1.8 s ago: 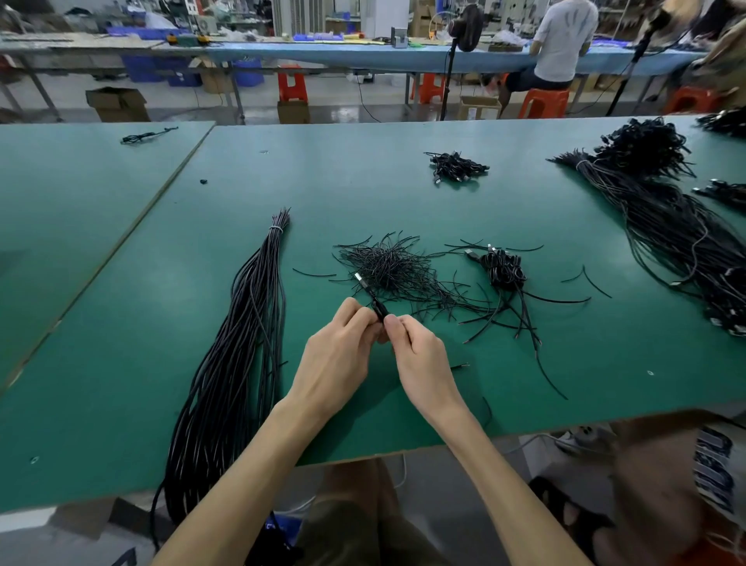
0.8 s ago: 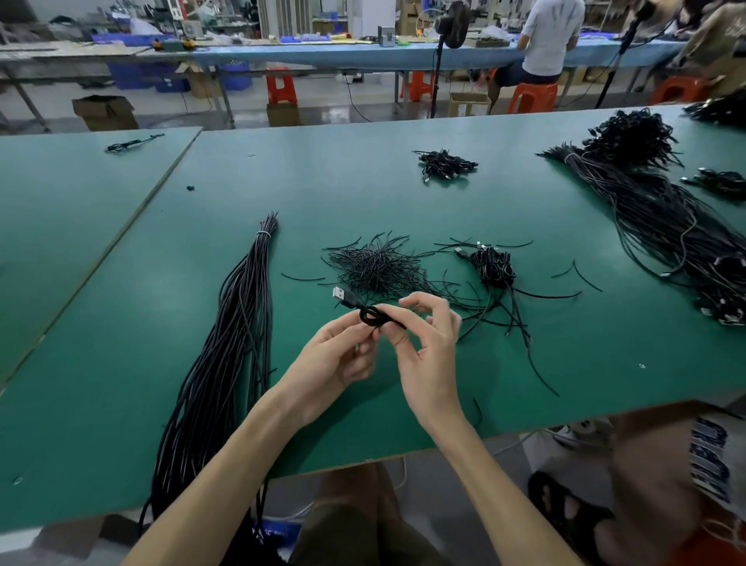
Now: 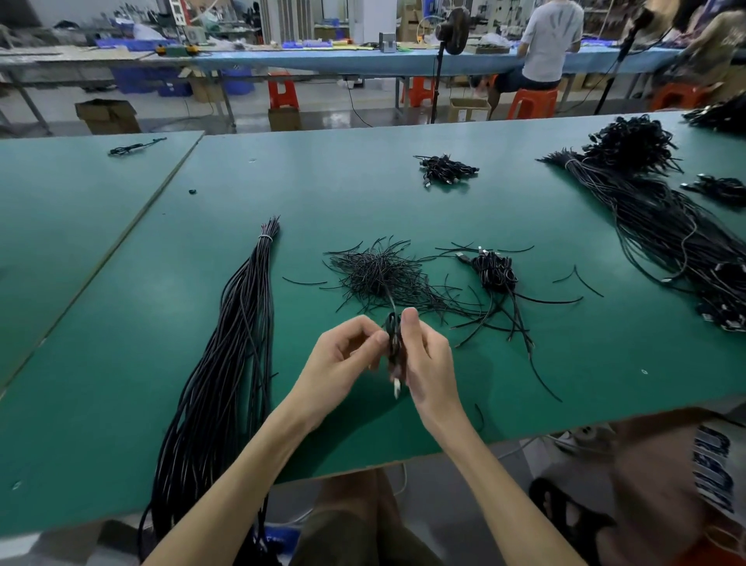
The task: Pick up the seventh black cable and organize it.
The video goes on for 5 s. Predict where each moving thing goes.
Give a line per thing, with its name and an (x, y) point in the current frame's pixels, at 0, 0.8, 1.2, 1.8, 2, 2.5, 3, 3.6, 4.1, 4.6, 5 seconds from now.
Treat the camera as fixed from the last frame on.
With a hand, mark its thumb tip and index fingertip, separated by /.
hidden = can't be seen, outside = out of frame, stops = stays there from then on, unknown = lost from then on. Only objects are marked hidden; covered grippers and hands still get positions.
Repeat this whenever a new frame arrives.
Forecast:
black USB cable: (394, 341) (359, 339) (365, 330) (374, 322) (380, 329) (390, 344) (365, 334) (352, 327) (372, 327) (372, 334) (381, 351)
left hand: (386, 334)/(385, 352) (351, 312)/(349, 334) (357, 316)/(355, 332) (368, 323)/(368, 340) (374, 329)/(375, 344) (383, 339)/(367, 358) (351, 318)/(341, 342) (347, 319)/(343, 331) (364, 330)/(359, 343) (373, 339)/(358, 347) (373, 342)/(361, 355)
right hand: (403, 308)/(390, 353) (377, 334)/(360, 324) (358, 339)/(376, 342) (369, 335)/(376, 336) (375, 336)/(377, 323) (392, 319)/(396, 299) (373, 340)/(372, 329) (353, 345)/(364, 364) (364, 335)/(382, 328) (395, 339)/(375, 328) (390, 326)/(389, 309)

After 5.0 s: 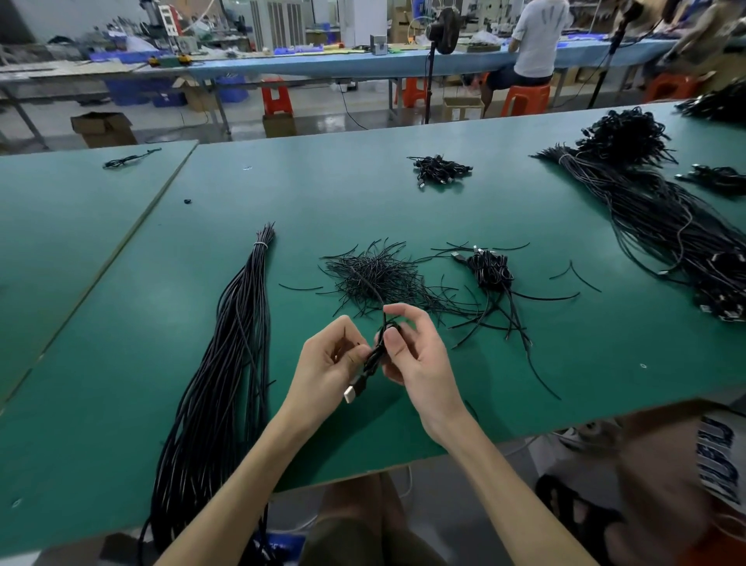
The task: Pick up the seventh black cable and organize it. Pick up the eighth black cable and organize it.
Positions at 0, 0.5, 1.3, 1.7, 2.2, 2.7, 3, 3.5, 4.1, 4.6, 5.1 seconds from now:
black USB cable: (377, 354) (362, 368) (373, 350) (371, 358) (374, 356) (374, 361) (376, 364) (373, 362) (375, 321) (355, 286) (475, 281)
left hand: (368, 345)/(357, 358) (359, 352)/(345, 359) (371, 330)/(378, 348) (379, 338)/(386, 371) (380, 337)/(389, 371) (387, 346)/(391, 378) (387, 352)/(387, 382) (384, 351)/(381, 386) (349, 314)/(367, 320) (360, 289)/(364, 297) (459, 278)/(460, 279)
right hand: (385, 328)/(383, 312) (369, 354)/(363, 347) (387, 332)/(390, 326) (383, 336)/(385, 328) (383, 333)/(381, 323) (382, 335)/(379, 325) (383, 339)/(380, 334) (382, 336)/(378, 330) (402, 324)/(407, 325) (352, 359)/(360, 347) (369, 368)/(379, 366)

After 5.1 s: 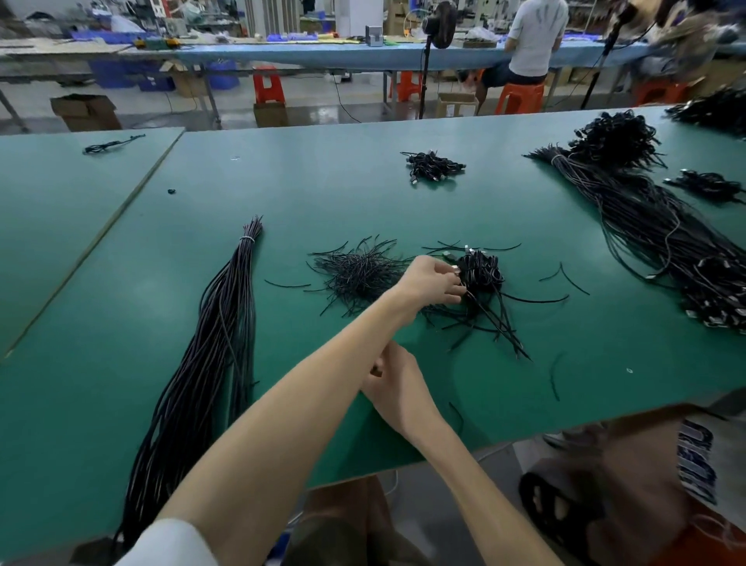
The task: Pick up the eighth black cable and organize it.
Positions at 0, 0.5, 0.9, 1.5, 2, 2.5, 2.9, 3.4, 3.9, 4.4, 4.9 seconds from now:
black USB cable: hidden hidden hidden hidden hidden hidden (245, 333) (300, 343) (346, 378) (402, 383) (390, 387)
bundle of long black cables: (200, 376) (200, 376) (200, 376) (200, 376) (200, 376) (200, 376) (200, 376) (195, 399) (194, 397) (206, 395) (178, 391)
black twist tie: hidden hidden (335, 296) (363, 333) (343, 346) (343, 345) (350, 350) (381, 337) hidden hidden hidden
left hand: (450, 279)/(451, 281) (336, 289)/(349, 269) (335, 292)/(334, 287) (358, 330)/(359, 339) (254, 301)/(239, 309) (214, 323)/(204, 339) (233, 319)/(225, 339) (315, 317)/(310, 326) (335, 341)/(339, 328) (268, 307)/(258, 285) (289, 315)/(296, 299)
right hand: (357, 371)/(366, 370) (341, 364)/(340, 357) (342, 364)/(340, 357) (370, 337)/(372, 314) (358, 346)/(354, 351) (359, 347)/(353, 352) (349, 349)/(391, 290) (328, 358)/(321, 346) (340, 358)/(343, 329) (382, 356)/(363, 335) (365, 353)/(356, 341)

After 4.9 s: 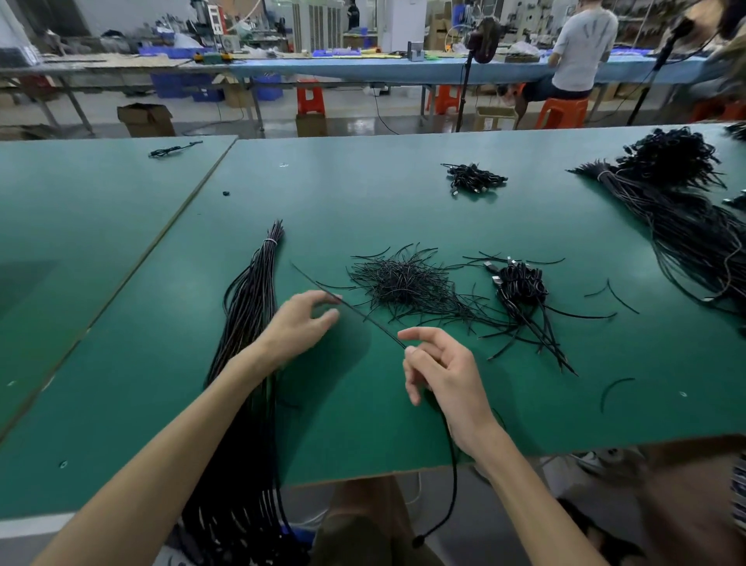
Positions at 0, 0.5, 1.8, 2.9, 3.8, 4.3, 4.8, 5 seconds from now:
black USB cable: (432, 389) (422, 393) (399, 318) (397, 341) (372, 342) (387, 356) (394, 319) (375, 316)
left hand: (336, 313)/(342, 299) (422, 359)/(434, 353) (277, 285)/(319, 282) (265, 268)/(304, 283) (258, 282)/(272, 272) (348, 326)/(365, 359) (372, 323)/(389, 321) (357, 308)/(369, 296)
right hand: (409, 353)/(401, 341) (410, 335)/(404, 343) (469, 332)/(458, 343) (463, 330)/(452, 349) (455, 334)/(453, 366) (465, 328)/(451, 339) (468, 321)/(448, 327) (440, 325)/(424, 338)

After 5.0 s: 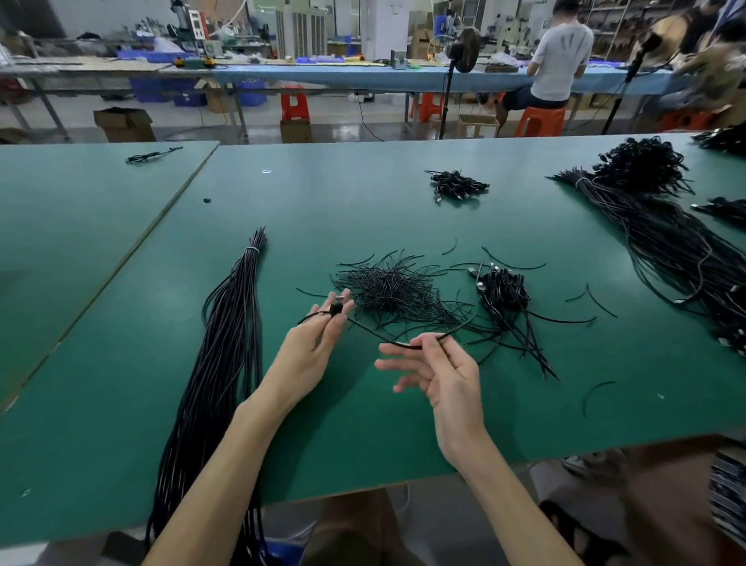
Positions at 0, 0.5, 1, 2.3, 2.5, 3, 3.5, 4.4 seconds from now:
black USB cable: (359, 326) (337, 354) (361, 342) (352, 341) (354, 347) (361, 332) (325, 333) (361, 354)
left hand: (341, 318)/(353, 305) (313, 292)/(335, 313) (367, 340)/(352, 370) (327, 295)/(317, 335) (343, 304)/(321, 349) (369, 331)/(380, 321) (311, 296)/(317, 301) (362, 321)/(363, 352)
right hand: (424, 334)/(409, 348) (378, 360)/(368, 374) (416, 336)/(391, 359) (379, 353)/(375, 371) (400, 343)/(385, 361) (408, 338)/(378, 330) (368, 364)/(347, 349) (387, 359)/(377, 332)

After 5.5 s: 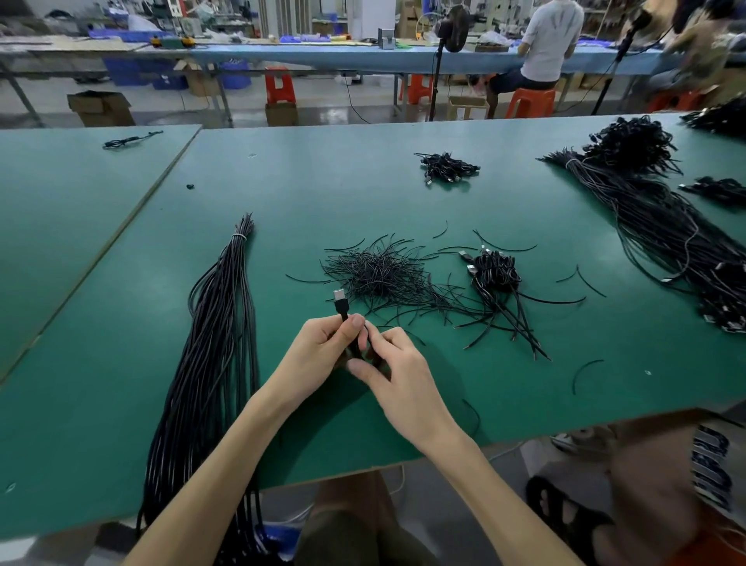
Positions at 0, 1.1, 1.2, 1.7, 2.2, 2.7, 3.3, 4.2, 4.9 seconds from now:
black USB cable: (352, 341) (355, 337) (354, 338) (354, 340) (351, 336) (354, 338) (352, 333) (368, 323) (384, 317)
black twist tie: hidden hidden hidden hidden hidden hidden hidden (380, 282) (356, 270)
left hand: (362, 315)/(363, 350) (361, 336)/(367, 331) (361, 337)/(367, 332) (360, 331)/(362, 331) (355, 326)/(357, 335) (365, 330)/(360, 339) (367, 322)/(360, 330) (382, 282)/(381, 279) (353, 263)/(348, 262)
right hand: (351, 357)/(364, 318) (374, 349)/(375, 316) (376, 352)/(373, 317) (357, 355)/(362, 336) (367, 349)/(366, 354) (374, 347)/(366, 359) (368, 337)/(368, 365) (384, 329)/(375, 354) (396, 326)/(380, 345)

